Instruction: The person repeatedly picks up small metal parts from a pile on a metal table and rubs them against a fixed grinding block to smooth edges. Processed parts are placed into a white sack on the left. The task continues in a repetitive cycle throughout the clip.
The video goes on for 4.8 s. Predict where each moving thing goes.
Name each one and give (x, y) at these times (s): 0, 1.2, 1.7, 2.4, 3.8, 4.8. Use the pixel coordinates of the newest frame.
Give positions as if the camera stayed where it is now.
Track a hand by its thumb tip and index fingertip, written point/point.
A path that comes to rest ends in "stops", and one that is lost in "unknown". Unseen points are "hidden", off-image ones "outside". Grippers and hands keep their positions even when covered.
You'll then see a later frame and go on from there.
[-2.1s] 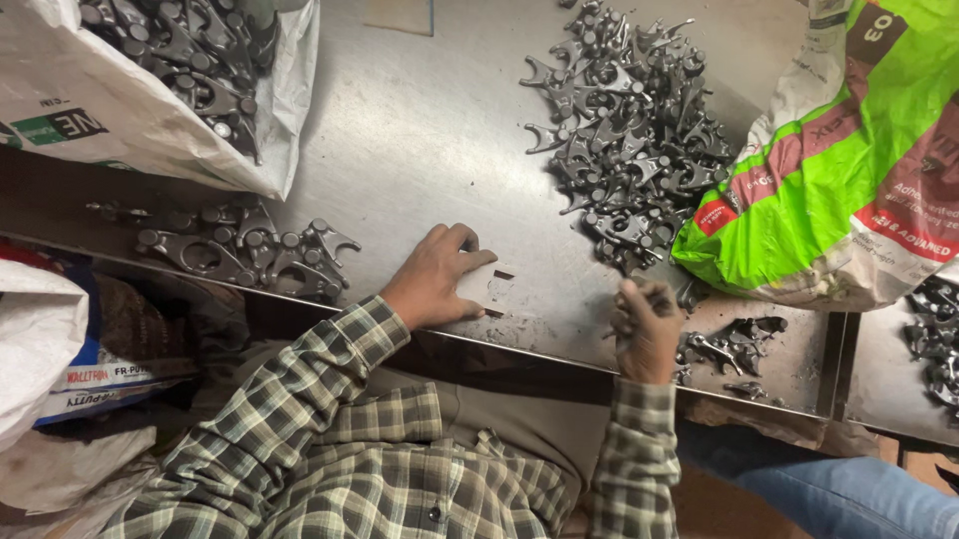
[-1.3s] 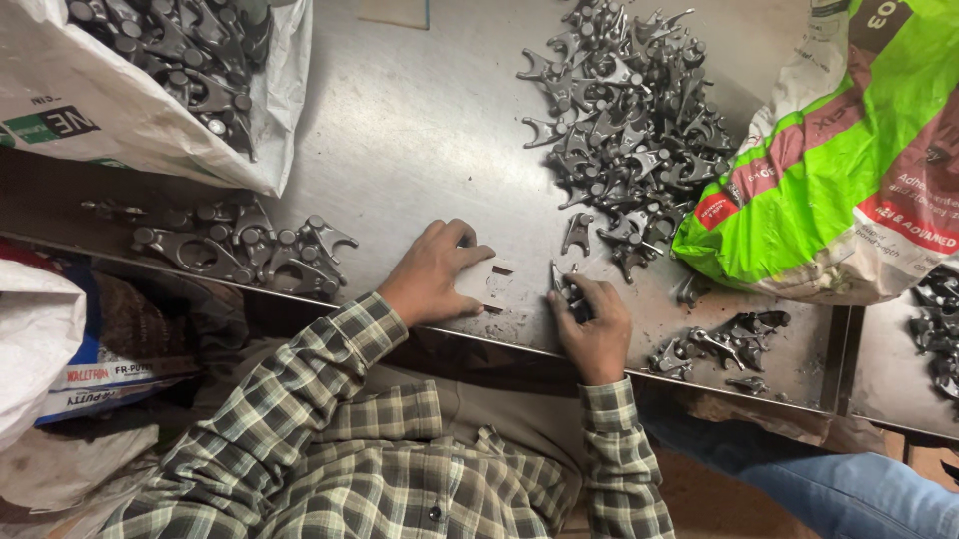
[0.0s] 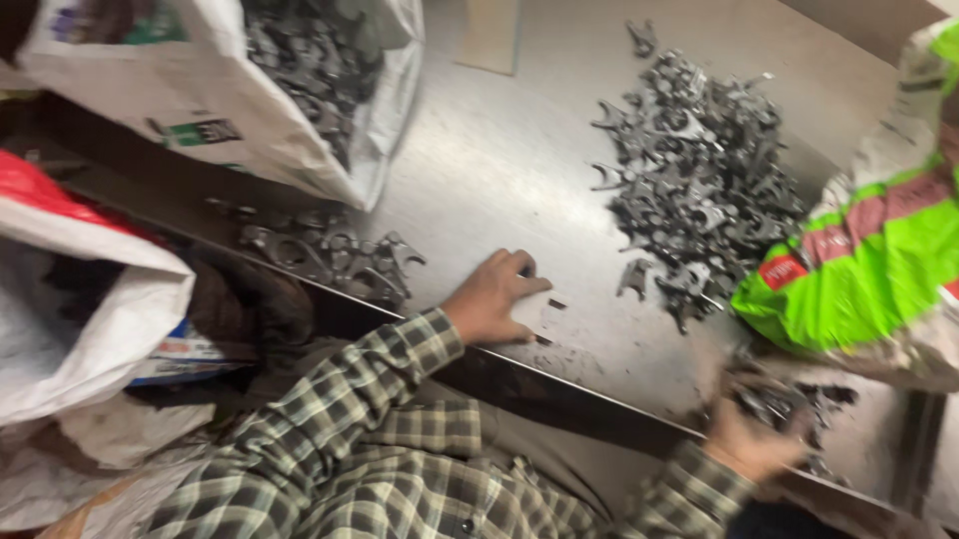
small metal shift fork: (634, 277) (626, 305) (574, 332) (629, 343) hidden hidden
small metal shift fork: hidden hidden hidden hidden (643, 340) (609, 335)
right hand: (815, 405)/(802, 381) (633, 308)/(636, 284) (583, 347)/(594, 326) (654, 332)/(653, 311) (629, 349)/(637, 322) (613, 351)/(631, 330)

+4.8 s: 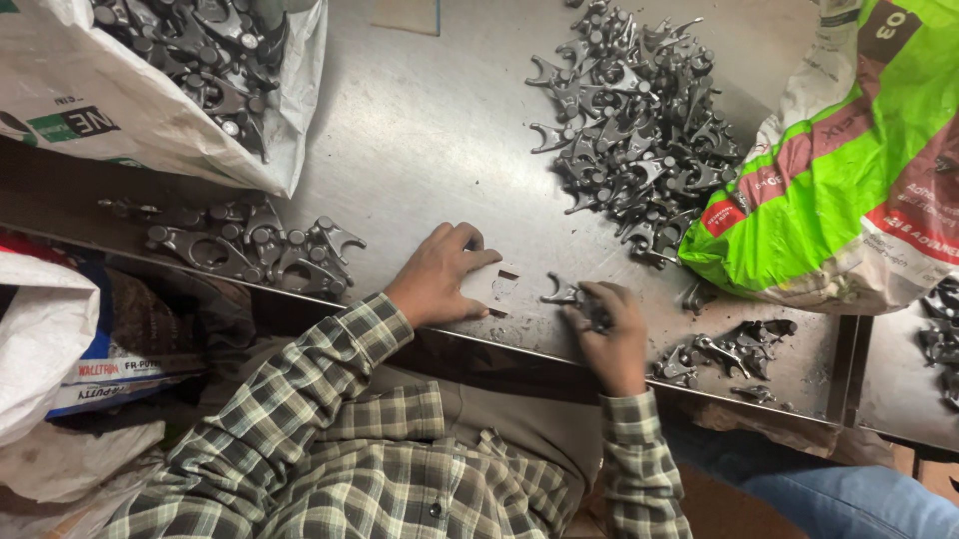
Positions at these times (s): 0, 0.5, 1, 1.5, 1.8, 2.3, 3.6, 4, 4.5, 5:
small metal shift fork: (566, 293) (518, 292) hidden hidden hidden hidden hidden hidden hidden hidden
small metal shift fork: hidden hidden hidden hidden hidden hidden (587, 269) (587, 269) (587, 269) (572, 288)
right hand: (571, 308)/(587, 285) (526, 305)/(538, 283) (785, 359)/(756, 323) (555, 206)/(561, 156) (666, 183)/(683, 163) (646, 253)/(629, 226) (529, 317)/(553, 300) (532, 313)/(545, 292) (542, 306)/(549, 287) (565, 297)/(584, 278)

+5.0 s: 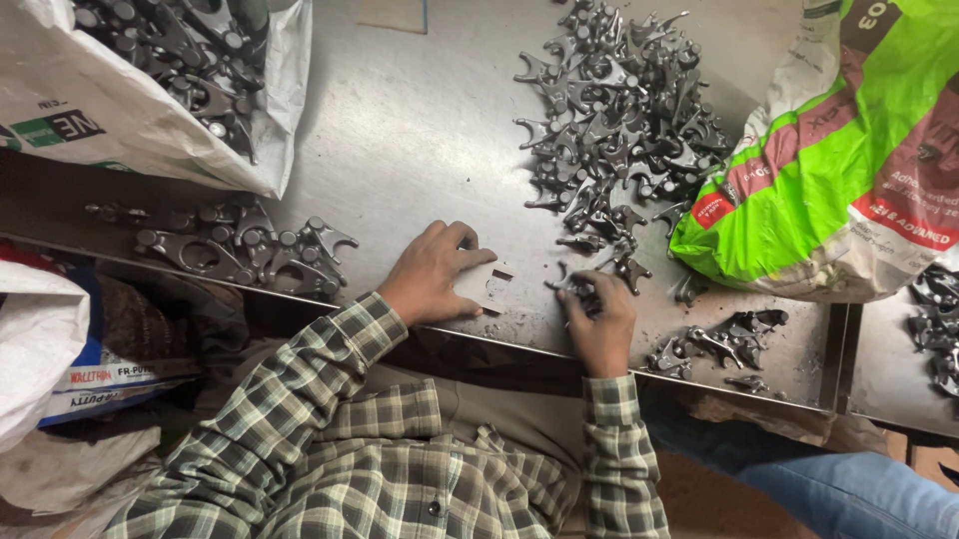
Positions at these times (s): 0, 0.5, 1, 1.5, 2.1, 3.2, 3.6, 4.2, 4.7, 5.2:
small metal shift fork: (569, 281) (516, 295) (580, 297) hidden hidden hidden hidden hidden hidden hidden
small metal shift fork: (634, 271) (634, 271) (634, 271) (635, 272) (546, 299) (521, 293) (521, 293) (524, 290) (577, 259) (297, 204)
right hand: (563, 291)/(581, 271) (523, 307)/(532, 286) (562, 312)/(570, 276) (614, 273)/(634, 265) (544, 310)/(559, 288) (609, 284)/(597, 271) (784, 313)/(773, 273) (526, 305)/(542, 282) (560, 262)/(571, 245) (578, 237)/(591, 219)

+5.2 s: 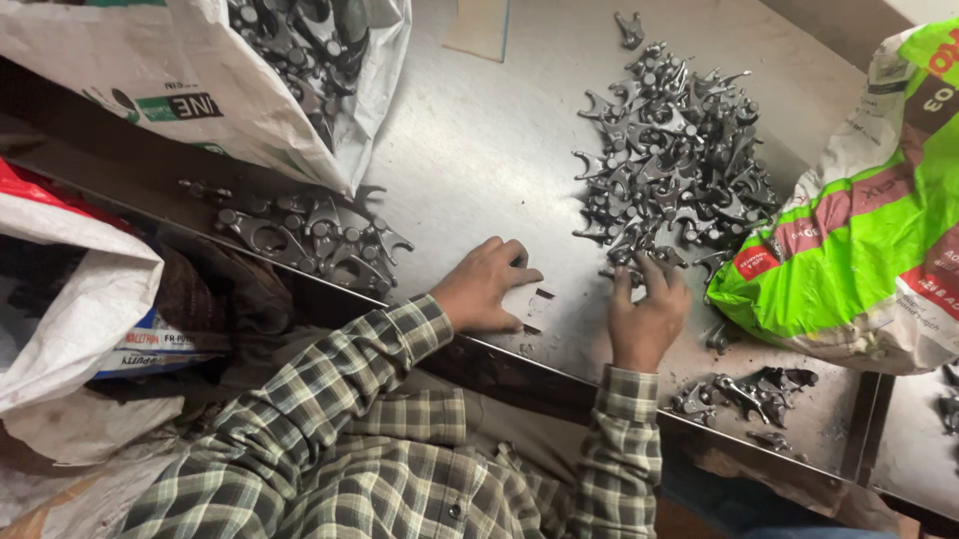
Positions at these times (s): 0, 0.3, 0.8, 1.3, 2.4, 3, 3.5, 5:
small metal shift fork: (629, 273) (610, 297) (564, 320) (554, 311) hidden hidden hidden hidden
small metal shift fork: hidden hidden (654, 289) (654, 289) (650, 296) (606, 328) (558, 320) hidden
right hand: (619, 268)/(635, 253) (602, 309)/(624, 291) (561, 334)/(576, 314) (557, 328)/(570, 306) (663, 309)/(672, 306) (609, 335)/(625, 312) (562, 333)/(574, 313) (598, 330)/(614, 308)

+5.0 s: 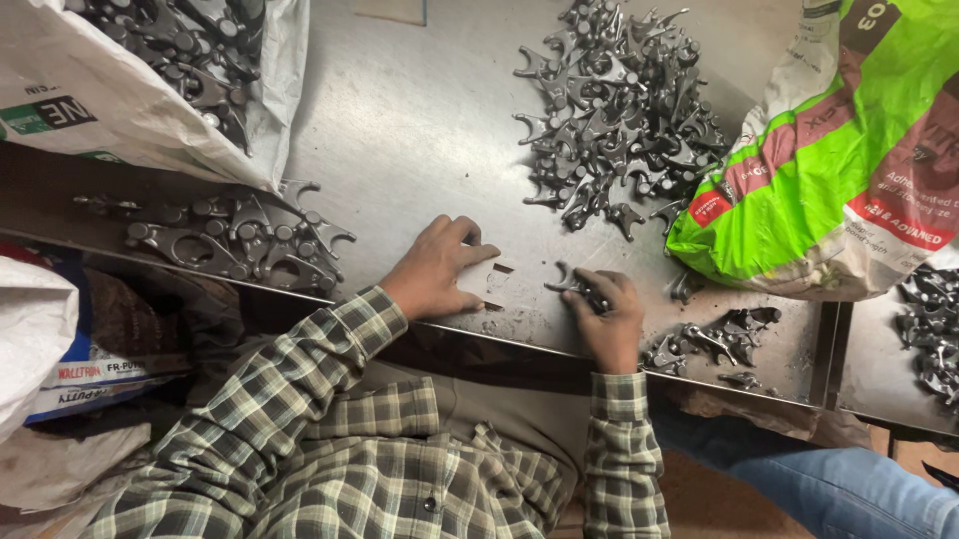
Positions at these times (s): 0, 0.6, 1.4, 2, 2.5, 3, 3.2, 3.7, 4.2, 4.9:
small metal shift fork: (571, 283) (519, 289) hidden hidden hidden hidden hidden hidden hidden hidden
small metal shift fork: (685, 286) (685, 286) (672, 297) (585, 294) (539, 291) (514, 283) (514, 286) hidden hidden hidden
right hand: (564, 295)/(577, 271) (517, 304)/(527, 276) (654, 293)/(675, 289) (603, 297)/(609, 291) (544, 306)/(561, 283) (529, 296)/(534, 278) (529, 301)/(538, 279) (762, 340)/(741, 305) (507, 142)/(513, 88) (557, 237)/(566, 205)

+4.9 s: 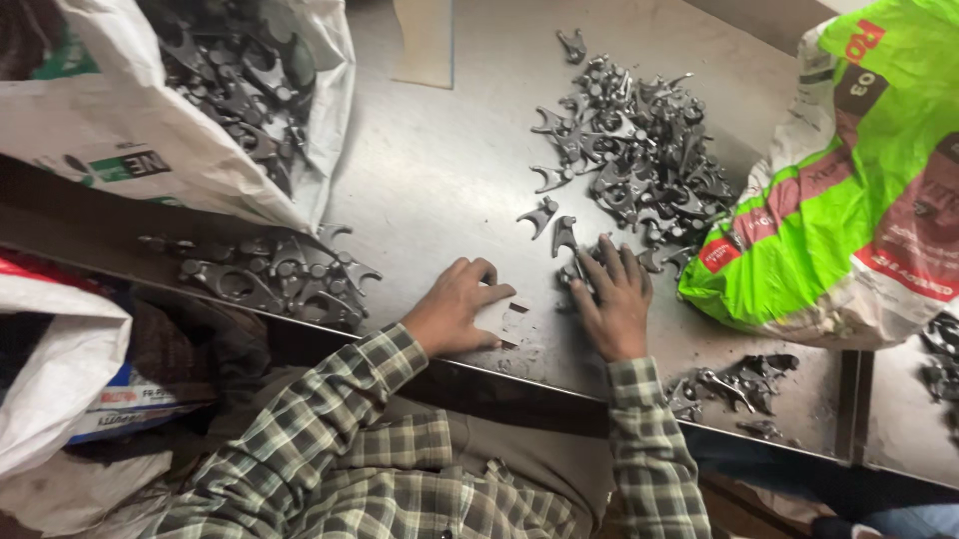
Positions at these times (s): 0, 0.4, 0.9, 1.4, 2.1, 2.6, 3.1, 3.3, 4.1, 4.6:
small metal shift fork: hidden (596, 324) (544, 336) (524, 331) hidden hidden hidden hidden hidden hidden
small metal shift fork: hidden hidden hidden hidden (612, 325) (535, 334) (537, 332) (538, 334) (646, 355) hidden
right hand: (578, 278)/(587, 248) (597, 339)/(618, 316) (546, 350)/(561, 329) (536, 349)/(547, 329) (599, 335)/(614, 321) (544, 349)/(555, 325) (542, 346)/(551, 321) (543, 348)/(551, 323) (623, 339)/(637, 336) (597, 315)/(606, 291)

